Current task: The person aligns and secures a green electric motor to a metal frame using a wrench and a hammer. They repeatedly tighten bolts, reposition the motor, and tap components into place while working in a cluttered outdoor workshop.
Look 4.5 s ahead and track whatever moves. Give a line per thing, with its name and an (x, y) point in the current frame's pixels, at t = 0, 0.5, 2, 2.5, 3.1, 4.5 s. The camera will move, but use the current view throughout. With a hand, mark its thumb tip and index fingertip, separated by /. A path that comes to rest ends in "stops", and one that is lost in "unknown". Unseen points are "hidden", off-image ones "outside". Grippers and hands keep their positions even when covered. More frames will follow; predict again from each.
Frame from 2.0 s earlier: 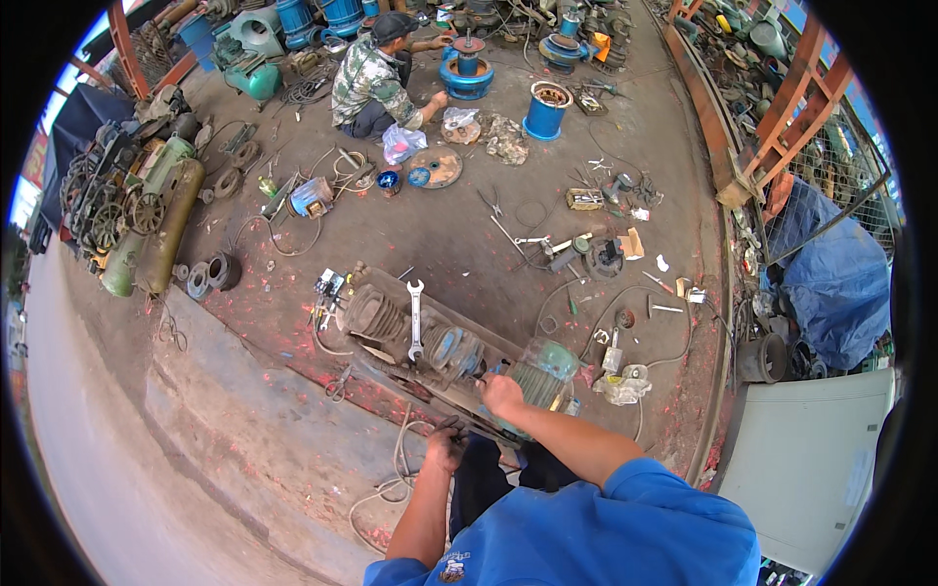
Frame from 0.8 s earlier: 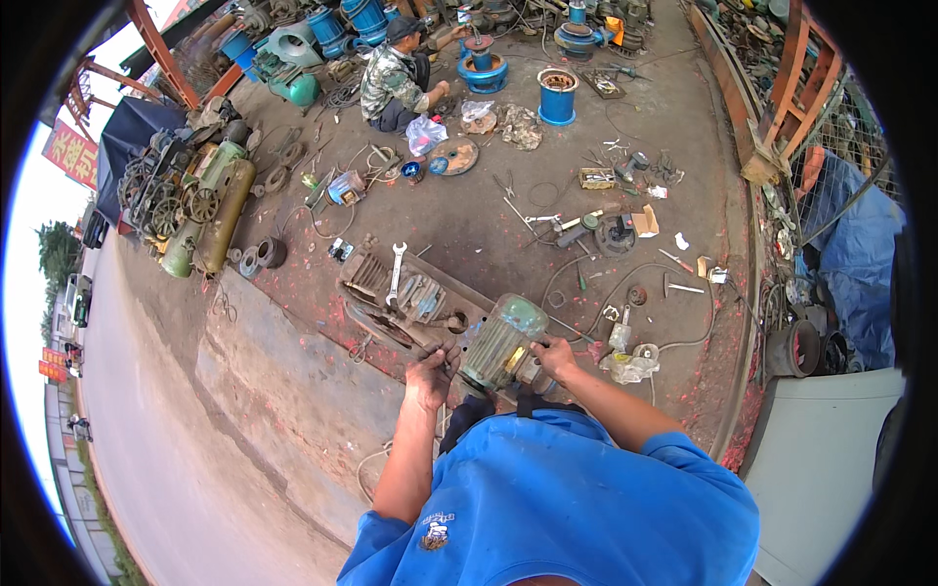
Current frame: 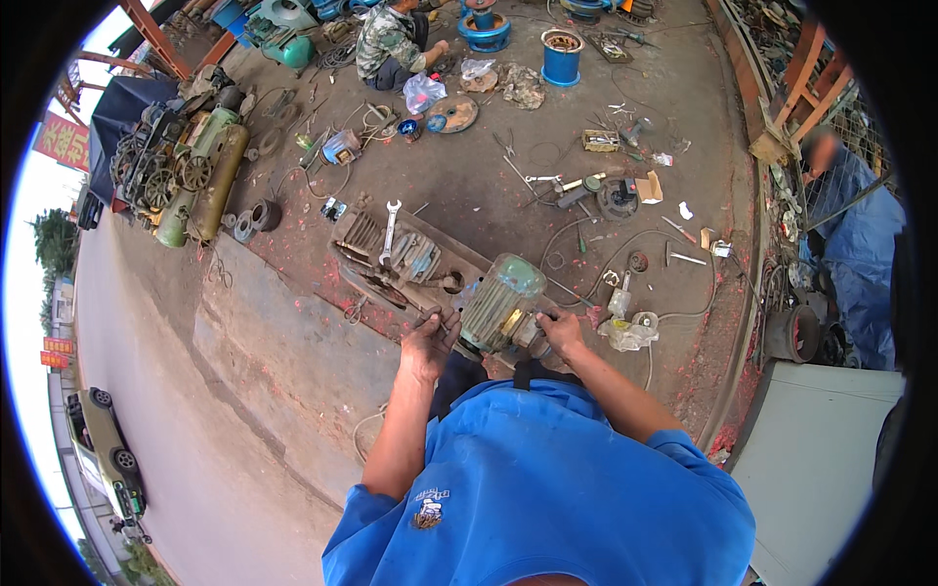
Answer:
thin metal hex key: (541, 315) (480, 314) (445, 290) (436, 287) (428, 262) (437, 259)
left hand: (432, 315)/(437, 311) (402, 294)/(413, 291) (423, 273)/(433, 268) (422, 271)/(433, 270) (416, 256)/(429, 252) (427, 257)/(435, 260)
right hand: (537, 316)/(539, 318) (471, 317)/(475, 315) (458, 310)/(461, 298) (443, 299)/(450, 296) (430, 265)/(436, 266) (432, 258)/(439, 263)

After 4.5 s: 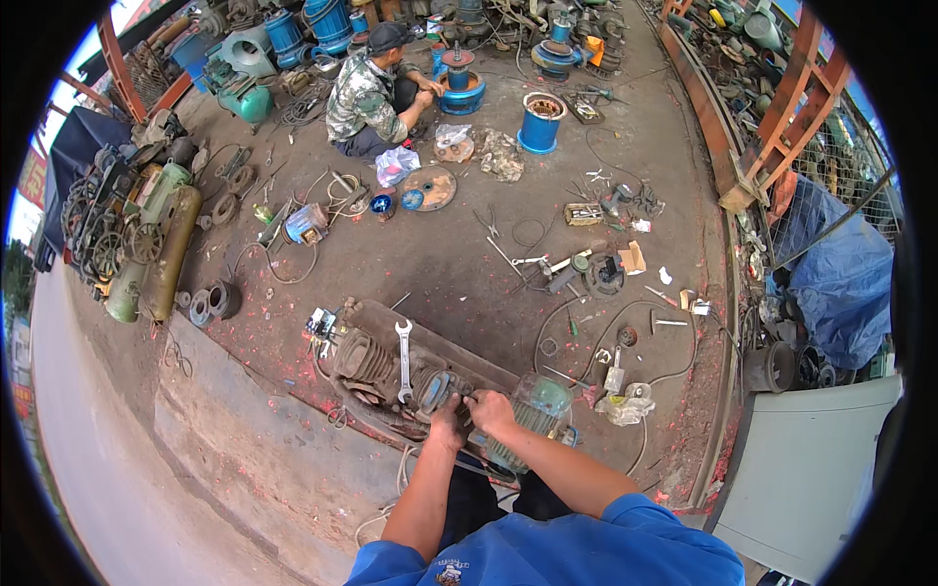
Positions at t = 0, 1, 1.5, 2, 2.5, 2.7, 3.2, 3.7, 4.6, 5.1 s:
left hand: (455, 395)/(465, 398) (458, 386)/(465, 391) (460, 387)/(470, 391) (460, 387)/(466, 390) (445, 401)/(430, 393) (442, 394)/(424, 387) (445, 398)/(427, 390) (468, 406)/(475, 405) (463, 395)/(469, 399) (461, 387)/(469, 390)

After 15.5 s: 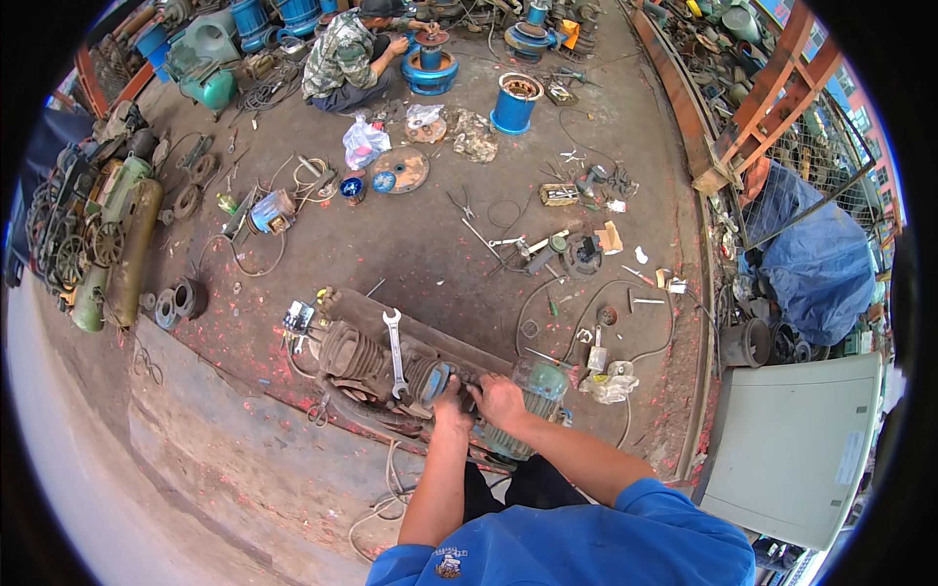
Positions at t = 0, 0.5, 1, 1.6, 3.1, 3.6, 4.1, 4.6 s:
thin metal hex key: (469, 384) (469, 384) (463, 398) (466, 386) (477, 383) (488, 383) (482, 382) (471, 380)
left hand: (450, 377)/(463, 377) (453, 377)/(466, 375) (452, 394)/(458, 393) (446, 393)/(425, 383) (473, 432)/(463, 426) (462, 424)/(458, 422) (456, 422)/(455, 430) (443, 418)/(444, 416)
right hand: (470, 389)/(484, 387) (485, 404)/(478, 393) (467, 396)/(474, 389) (466, 391)/(474, 384) (482, 376)/(487, 387) (481, 384)/(499, 382) stops

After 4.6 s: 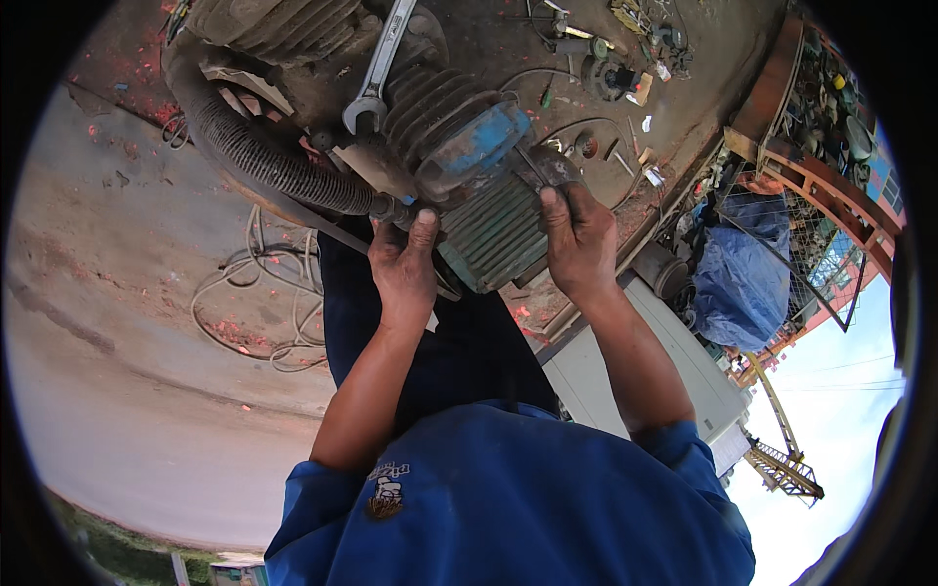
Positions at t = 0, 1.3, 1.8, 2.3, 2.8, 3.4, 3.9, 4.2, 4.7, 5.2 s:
thin metal hex key: (532, 167) (477, 196) (464, 219) (467, 224) (479, 214) (515, 183) (525, 187) (518, 183) (512, 203) (517, 177)
left hand: (426, 209)/(419, 200) (452, 196)/(476, 188) (446, 206)/(477, 203) (458, 198)/(477, 192) (455, 200)/(478, 198) (495, 168)/(525, 168) (509, 173)/(537, 187) (494, 159)/(515, 161) (501, 161)/(520, 161) (501, 165)/(529, 164)
right hand: (547, 187)/(551, 203) (488, 216)/(484, 216) (476, 216)/(460, 239) (480, 236)/(501, 236) (491, 231)/(494, 237) (526, 205)/(530, 205) (537, 179)/(513, 197) (532, 199)/(544, 200) (530, 217)/(546, 200) (545, 178)/(513, 195)

